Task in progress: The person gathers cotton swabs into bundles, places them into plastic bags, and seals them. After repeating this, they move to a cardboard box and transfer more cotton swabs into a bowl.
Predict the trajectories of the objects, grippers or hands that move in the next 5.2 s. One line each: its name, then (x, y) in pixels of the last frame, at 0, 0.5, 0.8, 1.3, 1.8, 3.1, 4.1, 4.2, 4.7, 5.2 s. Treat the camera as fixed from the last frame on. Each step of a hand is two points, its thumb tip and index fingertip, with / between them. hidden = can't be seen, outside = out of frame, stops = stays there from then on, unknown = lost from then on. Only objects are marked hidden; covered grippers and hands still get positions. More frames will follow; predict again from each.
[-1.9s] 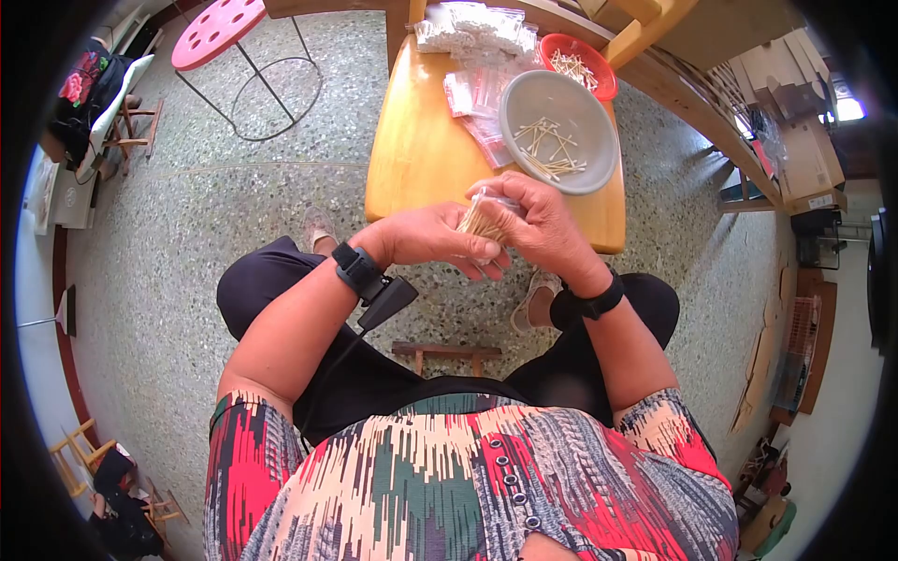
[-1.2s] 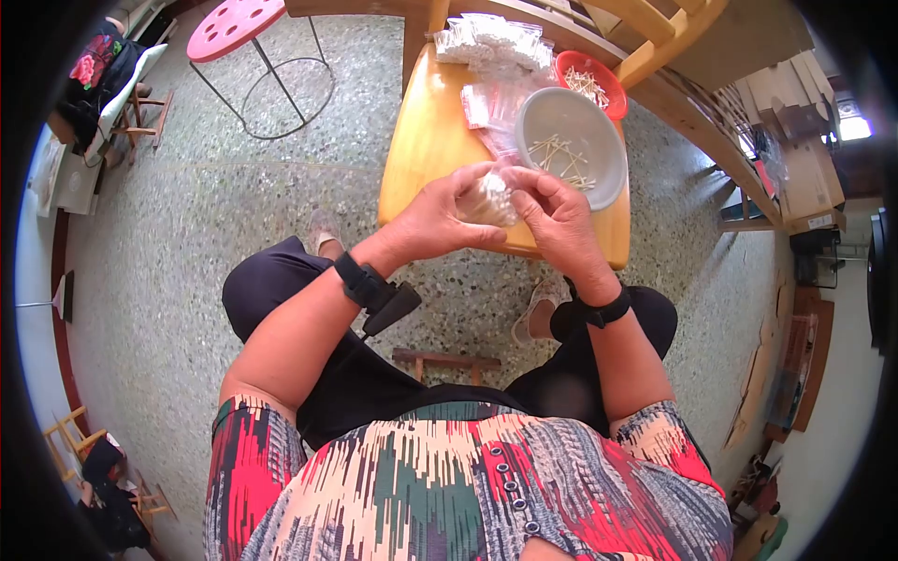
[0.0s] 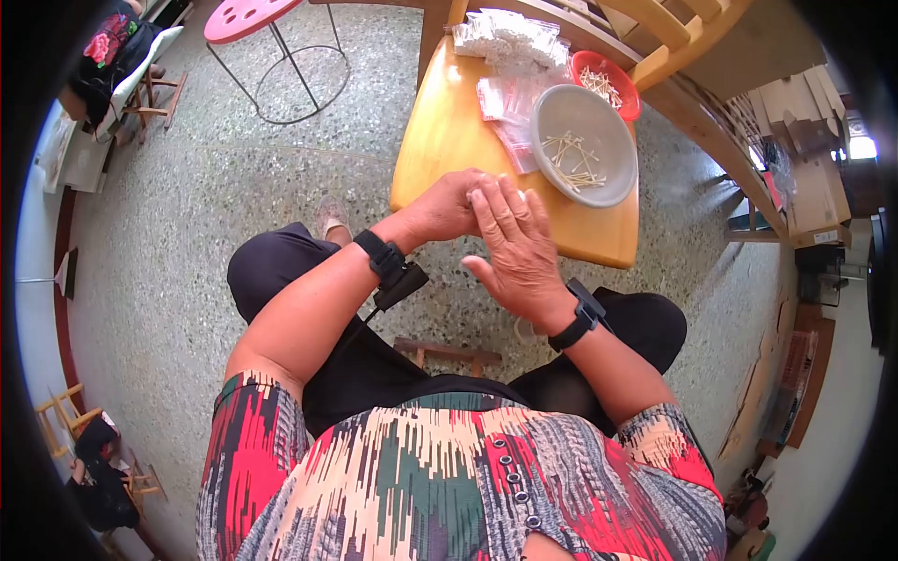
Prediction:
clear zip bag of cotton swabs: (480, 199) (517, 265) (521, 271) (543, 284) (547, 275) (524, 260) (524, 272) (523, 271) (516, 266) (495, 256)
left hand: (499, 225)/(500, 200) (527, 289)/(540, 268) (521, 320)/(534, 290) (541, 319)/(552, 298) (534, 301)/(538, 280) (525, 300)/(525, 290) (519, 294)/(527, 271) (519, 293)/(526, 271) (517, 293)/(526, 274) (502, 283)/(509, 271)
right hand: (465, 261)/(478, 193) (544, 232)/(528, 232) (551, 237)/(539, 238) (572, 288)/(554, 274) (551, 285)/(545, 276) (538, 282)/(528, 264) (536, 286)/(526, 272) (535, 286)/(521, 266) (530, 293)/(532, 284) (518, 289)/(517, 270)

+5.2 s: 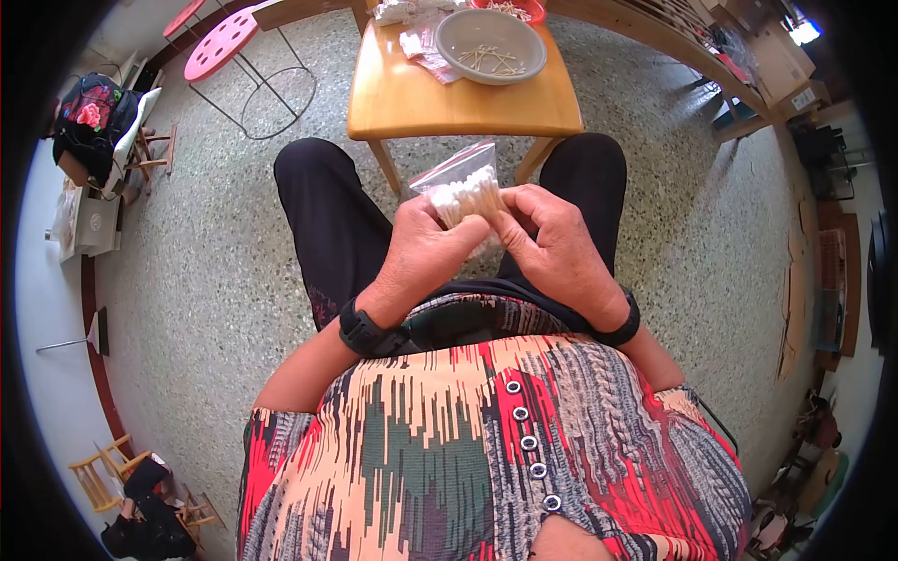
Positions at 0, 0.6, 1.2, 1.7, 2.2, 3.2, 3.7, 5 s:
clear zip bag of cotton swabs: (464, 195) (467, 192) (463, 194) (474, 196) (480, 220) (484, 200) (492, 200) (489, 190)
left hand: (480, 223)/(486, 210) (472, 208)/(485, 194) (472, 222)/(489, 210) (477, 209)/(487, 182) (497, 227)/(527, 222) (472, 184)/(520, 181) (465, 174)/(532, 188) (489, 233)/(516, 179)
right hand: (495, 223)/(492, 205) (497, 222)/(488, 207) (493, 219)/(493, 209) (499, 218)/(494, 216) (511, 262)/(525, 140) (501, 260)/(505, 241) (492, 264)/(495, 251) (513, 251)/(517, 238)

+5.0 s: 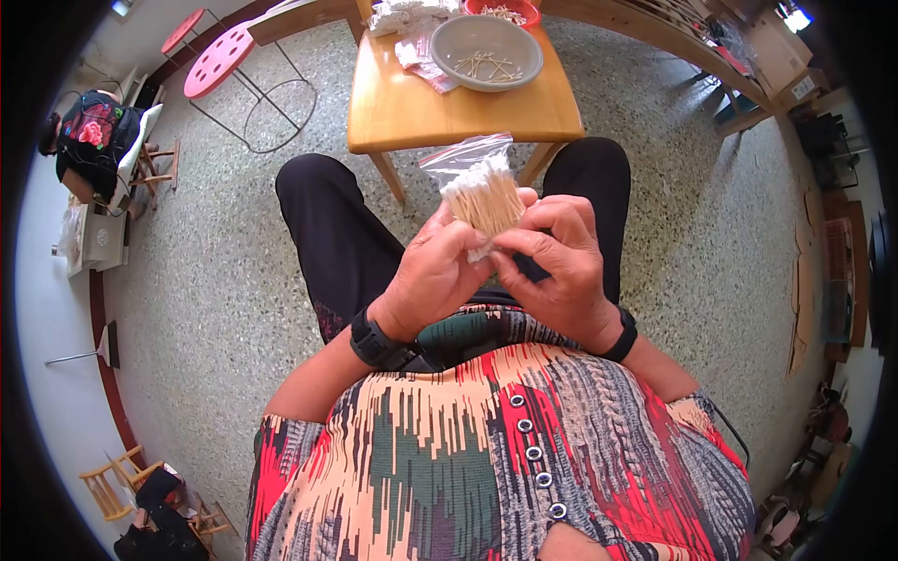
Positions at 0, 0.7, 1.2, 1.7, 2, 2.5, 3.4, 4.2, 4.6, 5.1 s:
clear zip bag of cotton swabs: (480, 194) (479, 197) (491, 216) (501, 281) (506, 288) (510, 289) (509, 242) (501, 247) (498, 254) (504, 238)
left hand: (481, 236)/(507, 181) (484, 227)/(505, 182) (509, 228)/(521, 210) (518, 289)/(541, 269) (523, 320)/(545, 295) (526, 324)/(544, 308) (500, 243)/(537, 249) (483, 242)/(515, 235) (503, 271)/(517, 246) (509, 282)/(518, 275)
right hand: (506, 253)/(508, 239) (510, 259)/(510, 243) (545, 185)/(524, 171) (632, 261)/(537, 192) (567, 310)/(508, 238) (521, 277)/(508, 250) (518, 201)/(508, 203) (520, 212)/(509, 209) (504, 233)/(499, 226) (515, 197)/(511, 194)

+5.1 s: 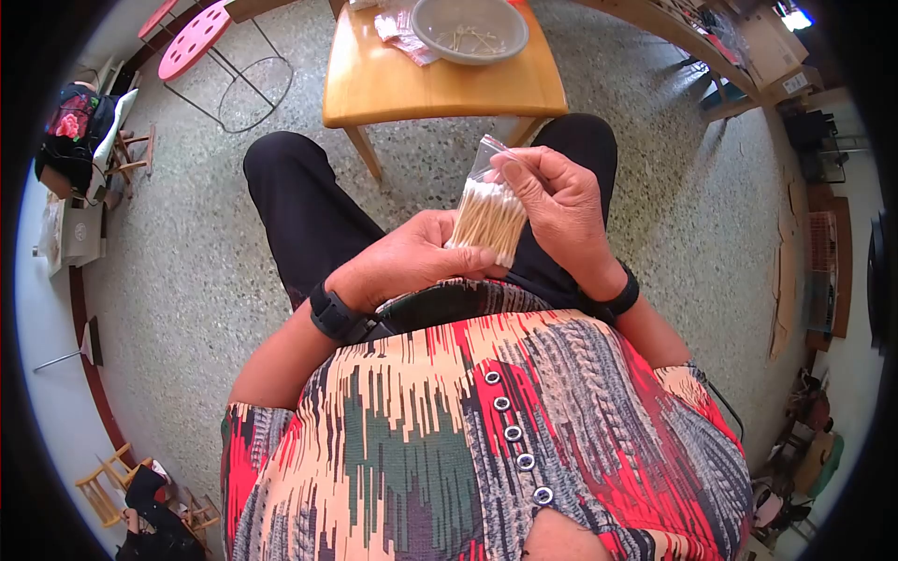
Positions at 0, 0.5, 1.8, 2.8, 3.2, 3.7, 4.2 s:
clear zip bag of cotton swabs: (490, 212) (460, 165) (451, 111) (451, 104) (468, 89) (475, 73) (442, 81)
left hand: (495, 259)/(504, 252) (479, 194)/(484, 187) (464, 126)/(461, 111) (472, 126)/(480, 104) (447, 100)/(483, 99) (471, 107)/(432, 40) (465, 92)/(480, 73)
right hand: (503, 167)/(497, 164) (477, 153)/(470, 145) (444, 148)/(459, 72) (474, 83)/(471, 85) (498, 65)/(495, 73) (504, 56)/(505, 65) (519, 32)/(493, 38)

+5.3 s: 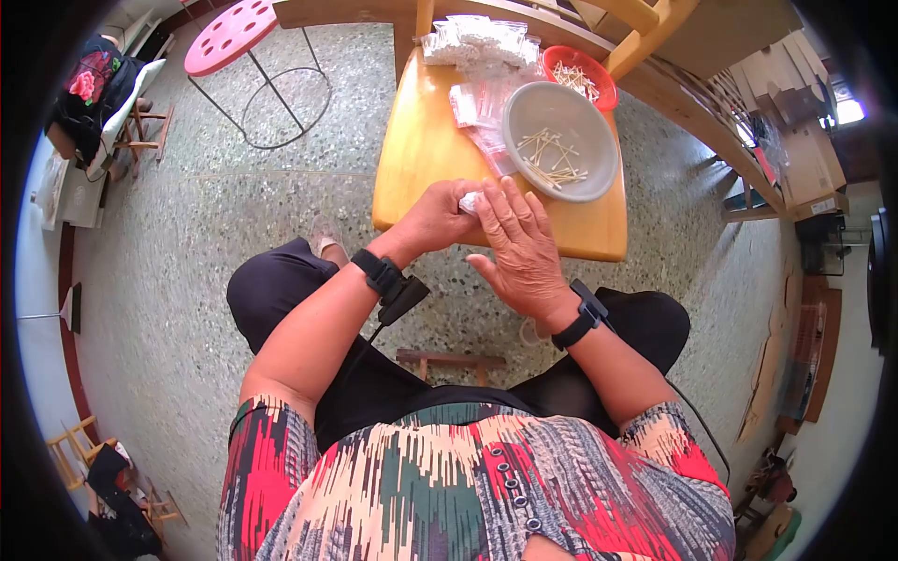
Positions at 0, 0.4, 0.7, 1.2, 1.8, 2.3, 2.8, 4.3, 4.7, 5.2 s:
clear zip bag of cotton swabs: (473, 203) (484, 200) (512, 229) (515, 222) (516, 281) (538, 330) (524, 318) (490, 287) (504, 283) (521, 271)
left hand: (491, 221)/(498, 202) (498, 216)/(502, 207) (516, 263)/(531, 248) (518, 256)/(531, 247) (501, 272)/(508, 258) (527, 298)/(533, 275) (523, 285)/(519, 278) (450, 220)/(473, 224) (464, 225)/(501, 235) (527, 293)/(532, 288)
right hand: (476, 253)/(492, 191) (489, 225)/(502, 174) (529, 184)/(512, 188) (536, 183)/(519, 182) (531, 275)/(527, 254) (578, 299)/(563, 280) (536, 284)/(533, 276) (540, 249)/(522, 231) (546, 230)/(531, 238) (556, 220)/(545, 229)

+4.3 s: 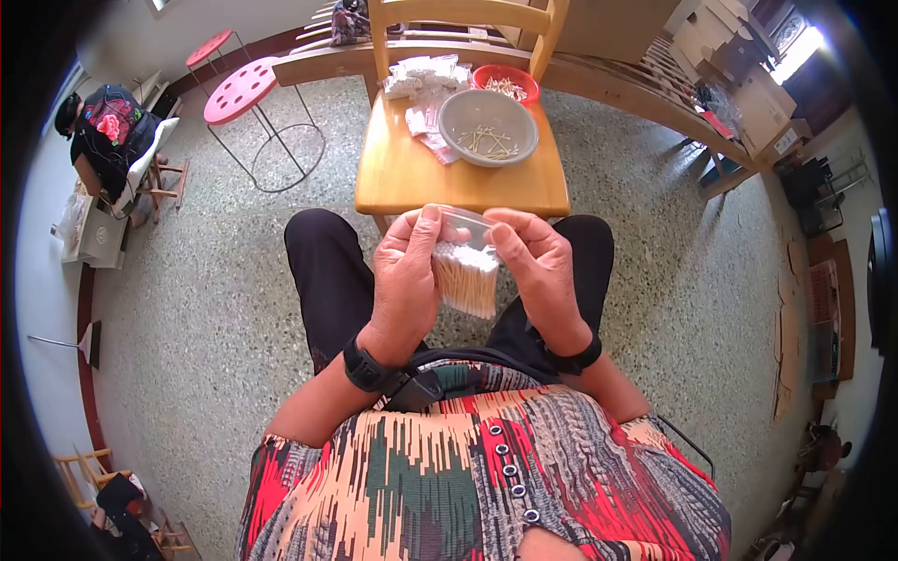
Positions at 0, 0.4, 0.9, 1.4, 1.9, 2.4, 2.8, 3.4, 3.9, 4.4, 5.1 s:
clear zip bag of cotton swabs: (466, 266) (483, 269) (501, 260) (502, 173) (475, 56) (458, 71) (457, 65) (457, 65) (457, 65) hidden hidden
grey plastic bowl: (487, 128) (487, 128) (487, 128) (487, 128) (487, 128) (487, 128) (487, 128) (487, 128) (559, 140) (664, 261) (765, 382)
left hand: (424, 211)/(444, 213) (439, 218)/(476, 228) (509, 279)/(517, 280) (500, 190)/(511, 201) (443, 157)/(457, 161) (453, 171)/(467, 176) (456, 173)/(470, 177) (465, 158)/(453, 166) (472, 151)/(467, 156) (521, 200)/(515, 209) (699, 285)/(694, 287)
right hand: (505, 225)/(490, 216) (515, 215)/(503, 226) (528, 211)/(519, 221) (522, 178)/(511, 182) (482, 57)/(483, 64) (474, 73)/(478, 82) (483, 60)/(485, 78) (617, 183)/(605, 184) (639, 297)/(634, 290) (611, 300)/(607, 295) (668, 373)/(668, 367)

